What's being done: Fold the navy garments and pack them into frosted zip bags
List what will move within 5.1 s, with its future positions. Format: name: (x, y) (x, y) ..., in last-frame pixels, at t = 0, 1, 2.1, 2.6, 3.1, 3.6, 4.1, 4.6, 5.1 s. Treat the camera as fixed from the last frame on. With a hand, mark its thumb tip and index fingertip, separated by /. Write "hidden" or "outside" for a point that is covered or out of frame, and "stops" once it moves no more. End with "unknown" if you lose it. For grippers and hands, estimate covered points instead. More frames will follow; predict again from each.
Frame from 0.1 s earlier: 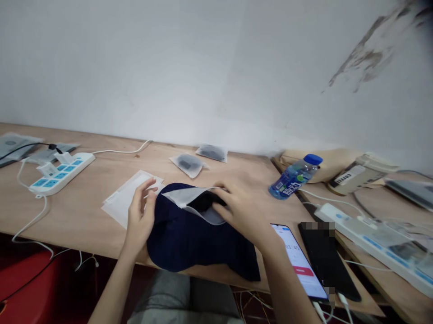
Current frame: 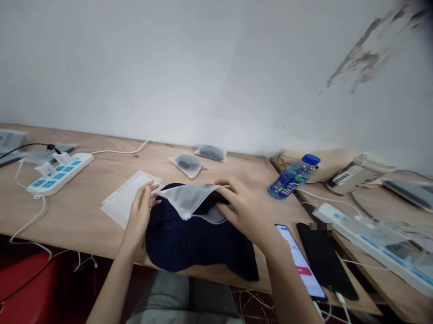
frosted zip bag: (189, 200) (123, 199) stops
black garment: (208, 204) (204, 211) (183, 189) (177, 190) (183, 187) (182, 181) (174, 183) (183, 179) (195, 225)
right hand: (220, 201)/(207, 191) (216, 229)/(212, 206) (227, 232)/(220, 225) (187, 200)/(188, 193) (201, 180)/(200, 180) (193, 178)/(195, 168) (182, 209)/(188, 199) (220, 190)/(212, 183) (231, 239)/(229, 239)

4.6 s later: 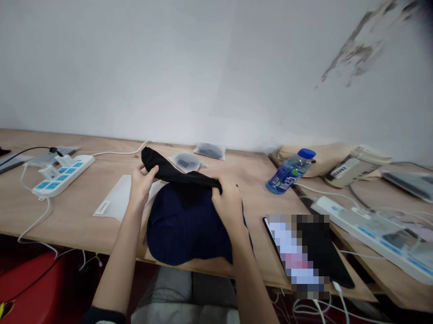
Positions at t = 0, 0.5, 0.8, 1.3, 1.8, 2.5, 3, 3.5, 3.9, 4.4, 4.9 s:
frosted zip bag: (187, 162) (187, 162) (187, 162) (187, 162) (187, 162) (187, 162) (186, 161) (200, 191) (201, 209) (201, 207) (209, 204)
black garment: (180, 176) (193, 219) (195, 228) (217, 231) (199, 229) stops
left hand: (158, 165)/(153, 161) (161, 215)/(159, 201) (144, 215)/(145, 211) (149, 161)/(151, 164) (183, 205)/(184, 192) (188, 213)/(183, 189) (189, 212)/(183, 189) (188, 211)/(187, 200) (211, 235)/(215, 230) (205, 226)/(211, 226) (174, 202)/(178, 199)
right hand: (217, 186)/(210, 180) (229, 233)/(226, 233) (242, 216)/(236, 212) (265, 172)/(260, 172) (224, 204)/(221, 196) (203, 185)/(206, 186) (191, 164)/(191, 165) (218, 197)/(212, 199) (216, 226)/(214, 230) (216, 223)/(217, 223) (238, 212)/(239, 207)

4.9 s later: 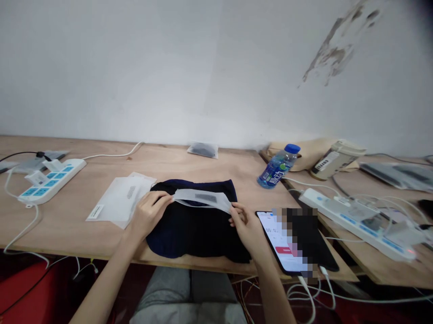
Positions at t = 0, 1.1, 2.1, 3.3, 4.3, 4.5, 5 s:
frosted zip bag: (202, 199) (190, 199) (121, 200) (118, 207) stops
navy garment: hidden (208, 202) (200, 201) (197, 205) (190, 203) (191, 205) (190, 216)
left hand: (169, 201)/(173, 198) (157, 178)/(168, 183) (112, 197)/(101, 195) (152, 198)/(149, 198) (155, 183)/(151, 177) (160, 197)/(154, 188) (166, 201)/(169, 193)
right hand: (231, 207)/(233, 203) (225, 199)/(204, 187) (200, 216)/(198, 209) (237, 212)/(237, 200) (235, 195)/(234, 185) (235, 204)/(227, 203) (221, 202)/(213, 201)

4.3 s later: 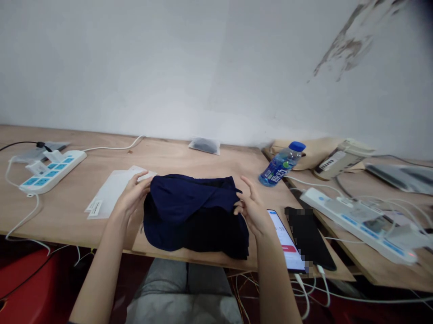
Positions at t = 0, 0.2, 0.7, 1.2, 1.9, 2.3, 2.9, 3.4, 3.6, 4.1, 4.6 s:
frosted zip bag: (204, 146) (204, 146) (204, 146) (204, 146) (204, 146) (204, 146) (204, 146) (204, 146) (206, 143) (209, 137) (204, 194)
navy garment: (189, 198) (191, 199) (189, 210) (188, 209) (206, 186) (200, 206) (196, 224) (197, 232) stops
left hand: (154, 176)/(150, 171) (159, 190)/(154, 182) (165, 194)/(168, 187) (154, 192)/(160, 175) (137, 156)/(139, 153) (151, 154)/(149, 156) (193, 210)/(191, 186) (191, 213)/(191, 187) (189, 214)/(191, 192) (186, 195)/(188, 182) (179, 179)/(183, 178)
right hand: (235, 191)/(235, 181) (234, 200)/(226, 199) (220, 198)/(212, 197) (205, 185)/(193, 185) (261, 165)/(260, 170) (232, 165)/(232, 170) (208, 193)/(210, 183) (219, 150)/(220, 154) (217, 146)/(217, 150) (221, 134)/(226, 142) (238, 204)/(239, 202)

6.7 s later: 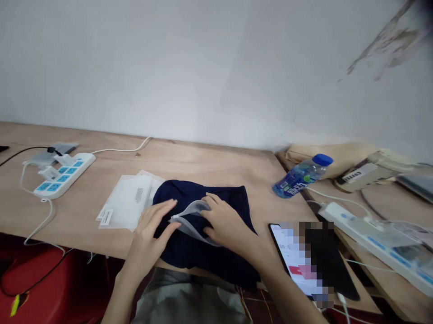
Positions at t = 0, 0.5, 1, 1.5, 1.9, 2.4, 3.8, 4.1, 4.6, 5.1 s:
frosted zip bag: (194, 221) (202, 219) (166, 206) (126, 203) stops
navy garment: (197, 223) (200, 217) (213, 209) (209, 215) (213, 228) (216, 226) (206, 231) (208, 234) (208, 227) (208, 229)
left hand: (174, 221)/(175, 203) (175, 209)/(181, 211) (146, 198)/(145, 199) unknown
right hand: (209, 224)/(201, 219) (213, 214)/(209, 210) (227, 211)/(223, 207) (213, 219)/(212, 220) (247, 221)/(247, 219) (226, 224)/(236, 216) (252, 255)/(232, 238) (263, 248)/(248, 237) (247, 202)/(245, 201) (249, 231)/(251, 224)

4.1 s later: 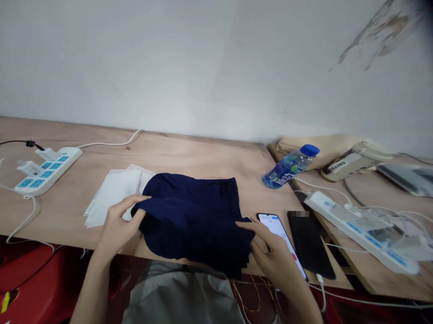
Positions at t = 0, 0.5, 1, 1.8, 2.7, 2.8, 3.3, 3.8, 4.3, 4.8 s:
left hand: (146, 203)/(151, 201) (163, 171)/(161, 169) (185, 229)/(180, 236) (178, 199)/(178, 184) (197, 244)/(197, 208) (196, 248)/(195, 210) (179, 201)/(184, 191) (162, 177)/(163, 177) (147, 217)/(147, 214) (131, 245)/(137, 239)
right hand: (248, 236)/(235, 226) (236, 193)/(235, 192) (236, 221)/(240, 214) (202, 205)/(203, 191) (210, 205)/(211, 191) (211, 206)/(212, 192) (227, 192)/(222, 182) (237, 188)/(232, 187) (257, 239)/(252, 237) (250, 273)/(241, 262)

